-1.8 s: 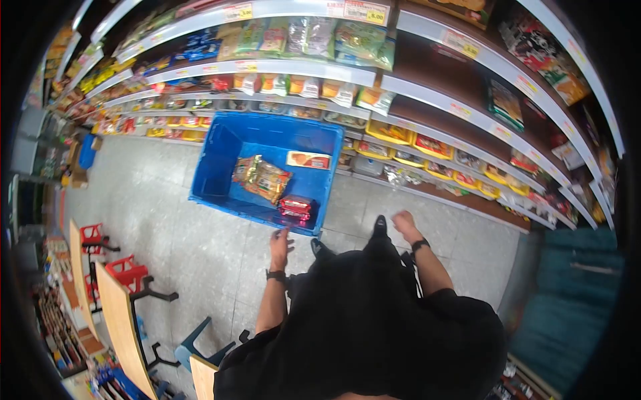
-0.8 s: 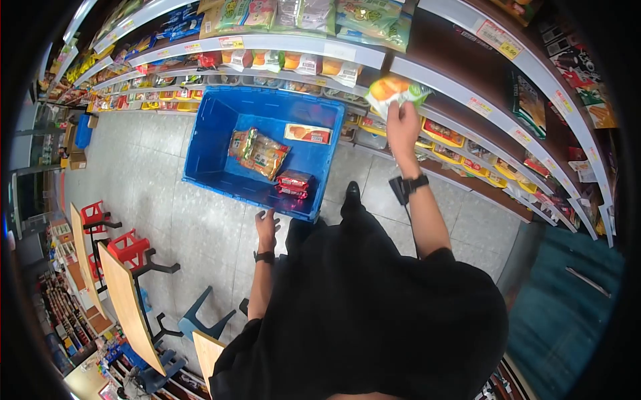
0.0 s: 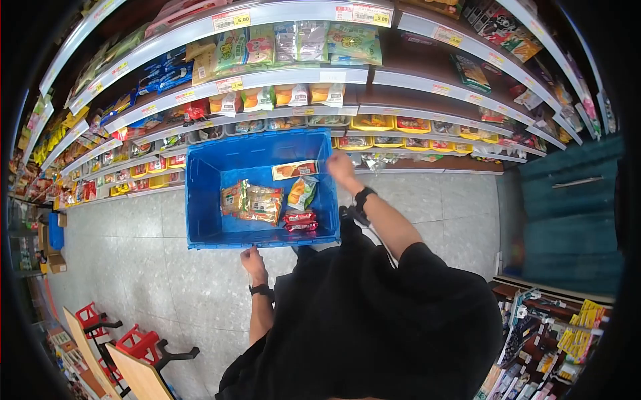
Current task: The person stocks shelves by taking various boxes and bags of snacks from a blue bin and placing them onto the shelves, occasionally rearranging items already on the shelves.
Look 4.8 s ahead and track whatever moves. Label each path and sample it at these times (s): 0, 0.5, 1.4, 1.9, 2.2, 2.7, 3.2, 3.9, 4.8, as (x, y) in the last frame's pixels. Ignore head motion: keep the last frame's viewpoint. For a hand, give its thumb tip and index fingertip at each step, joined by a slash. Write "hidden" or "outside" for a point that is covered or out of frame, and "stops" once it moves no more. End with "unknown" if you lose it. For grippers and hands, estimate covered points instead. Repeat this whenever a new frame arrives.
yellow and white snack bag: (327, 94) (330, 94) (301, 191) (293, 174) stops
red and white snack bag: (291, 95) (291, 95) (291, 95) (291, 95) (293, 97) (289, 156) (299, 202) (309, 206) (310, 203)
light green and white snack bag: (257, 99) (257, 99) (257, 99) (257, 99) (257, 99) (257, 99) (257, 99) (257, 99) (276, 100)
left hand: (253, 246)/(253, 249) (253, 248)/(253, 251) (251, 247)/(252, 248) (252, 247)/(251, 248) (252, 247)/(252, 249) (253, 244)/(251, 248) (242, 249)/(238, 253) (259, 170)/(260, 168) (273, 115)/(275, 113)
right hand: (330, 159)/(331, 158) (335, 104)/(340, 105) (310, 194)/(311, 194) (303, 104)/(312, 102) (306, 105)/(309, 106) (294, 170)/(297, 170) (302, 206)/(305, 206) (319, 205)/(320, 204) (379, 265)/(377, 266)

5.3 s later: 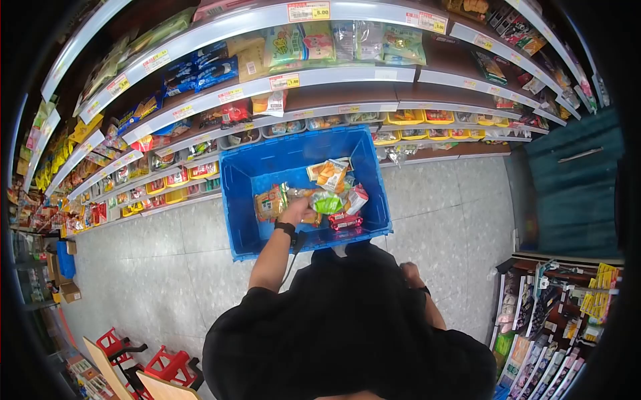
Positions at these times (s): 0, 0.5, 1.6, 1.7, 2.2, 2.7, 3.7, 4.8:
light green and white snack bag: (324, 202) (305, 185) stops
red and white snack bag: (268, 104) (268, 104) (334, 189) (333, 191) (328, 197) stops
left hand: (312, 199)/(314, 199) (291, 158)/(292, 162) (337, 195)/(338, 198) (341, 202)/(341, 204) (331, 230)/(325, 231) (312, 220)/(310, 222) (298, 226)/(298, 226) (300, 264)/(293, 247)
right hand: (399, 268)/(399, 270) (398, 282)/(400, 280) (407, 270)/(409, 270) (410, 269)/(411, 269) (414, 236)/(411, 237) (408, 244)/(406, 245) (384, 271)/(384, 270) (370, 295)/(372, 293)

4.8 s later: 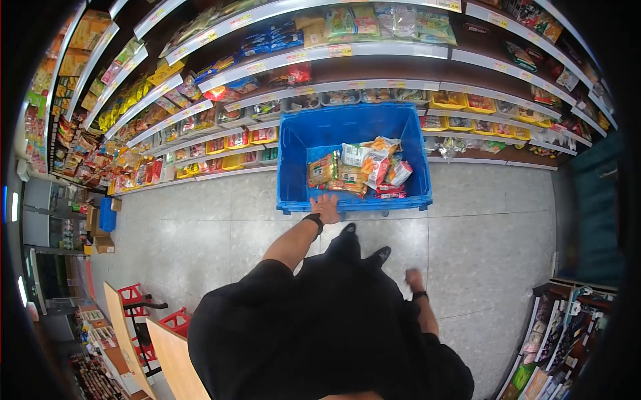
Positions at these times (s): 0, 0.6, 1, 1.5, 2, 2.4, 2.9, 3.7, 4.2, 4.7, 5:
left hand: (338, 215)/(335, 199) (314, 209)/(313, 201) (311, 207)/(311, 200) (311, 207)/(312, 199) (315, 208)/(315, 198) (316, 208)/(317, 197) (317, 105)/(313, 94) (291, 66)/(286, 71) (279, 161)/(264, 152) (268, 259)/(267, 265) (269, 254)/(267, 256)
right hand: (402, 275)/(405, 275) (360, 281)/(359, 286) (352, 278)/(354, 285) (359, 283)/(361, 285) (368, 267)/(368, 271) (385, 250)/(385, 251) (399, 235)/(397, 236) (392, 229)/(390, 235) (369, 174)/(371, 187) (378, 162)/(383, 166) (373, 166)/(376, 168)

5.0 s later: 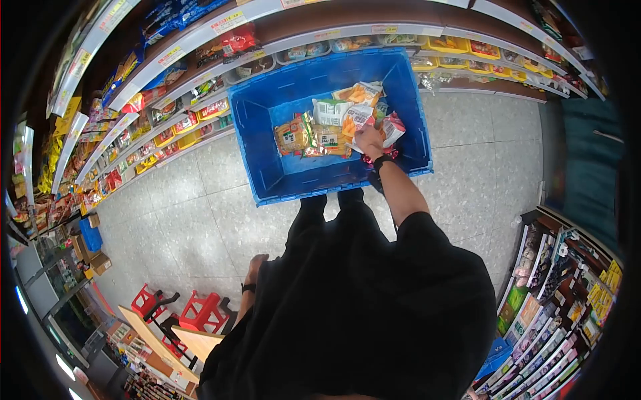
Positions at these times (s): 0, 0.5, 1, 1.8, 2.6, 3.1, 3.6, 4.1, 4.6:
blue plastic bin: (329, 125) (329, 125) (329, 125) (341, 133) (333, 122) stops
red and white snack bag: (392, 129) (392, 129) (392, 129) (392, 129) (392, 129) (389, 124) (394, 110) (362, 62) (292, 28)
left hand: (265, 257)/(263, 256) (236, 181)/(239, 185) (307, 186)/(306, 173) (395, 203)/(390, 181) (396, 149)/(380, 140) (397, 134)/(378, 125) (403, 124)/(400, 133) (373, 79)/(375, 80) (294, 25)/(303, 32)
right hand: (359, 132)/(361, 131) (368, 159)/(370, 159) (387, 239)/(386, 246) (418, 258)/(414, 261) (444, 240)/(445, 240) (499, 166)/(494, 167) (507, 133)/(505, 134) (484, 111)/(481, 113) (506, 148)/(506, 147)

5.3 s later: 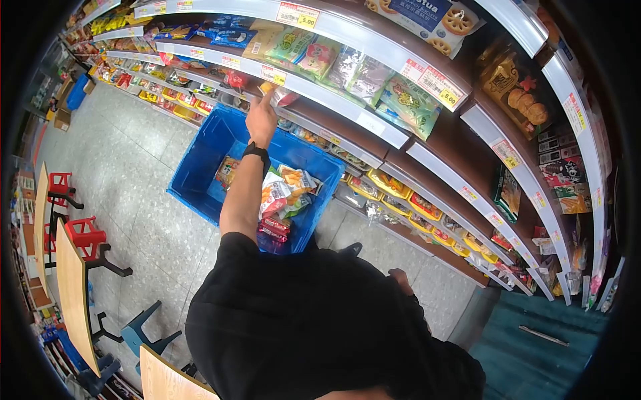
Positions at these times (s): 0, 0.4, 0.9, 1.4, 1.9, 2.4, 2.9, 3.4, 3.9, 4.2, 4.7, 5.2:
red and white snack bag: (273, 197) (273, 197) (273, 197) (278, 191) (275, 199) (277, 193) (285, 181) (305, 121) (320, 113) (343, 125) (297, 102) (299, 105)
left hand: (270, 104)/(271, 89) (288, 103)/(276, 99) (279, 100)/(268, 102) (286, 200)/(270, 184) (271, 199)/(269, 201) (282, 205)/(269, 192) (280, 186)/(283, 183) (300, 119)/(306, 119) (339, 109)/(326, 95) (354, 134)/(345, 111) (317, 108)/(303, 84) (313, 121)/(315, 102)
right hand: (386, 276)/(387, 275) (385, 282)/(387, 279) (389, 275)/(389, 276) (384, 278)/(387, 276) (385, 275)/(384, 276) (385, 287)/(388, 286) (383, 281)/(382, 281) (382, 284)/(383, 283) stops

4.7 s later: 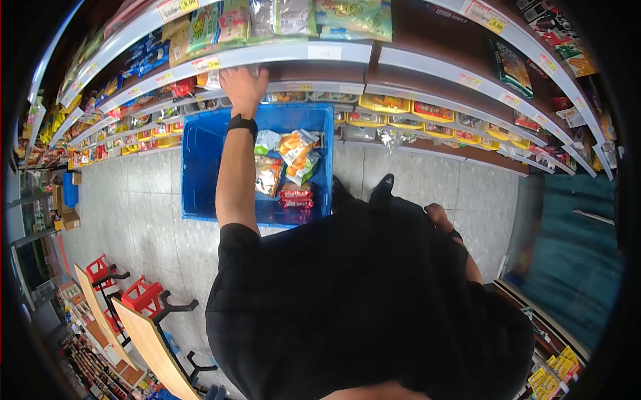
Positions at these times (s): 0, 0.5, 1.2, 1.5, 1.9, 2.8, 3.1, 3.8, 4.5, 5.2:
yellow and white snack bag: (297, 146) (297, 146) (297, 146) (294, 143) (292, 143) (318, 109) (297, 70) (289, 72) (293, 67) (293, 67)
left hand: (266, 67)/(239, 54) (269, 81)/(260, 64) (292, 162)/(294, 164) (290, 157)/(291, 158) (292, 154)/(293, 156) (292, 138)/(292, 134) (292, 77)/(292, 76) (297, 75)/(299, 79) (294, 170)/(298, 170) (300, 171)/(306, 172)
right hand: (425, 212)/(424, 211) (425, 212)/(424, 210) (429, 217)/(429, 218) (434, 218)/(433, 217) (429, 202)/(429, 202) (397, 144)/(395, 146) (442, 170)/(441, 174) (434, 201)/(436, 199) (431, 219)/(434, 218) (433, 228)/(435, 228)

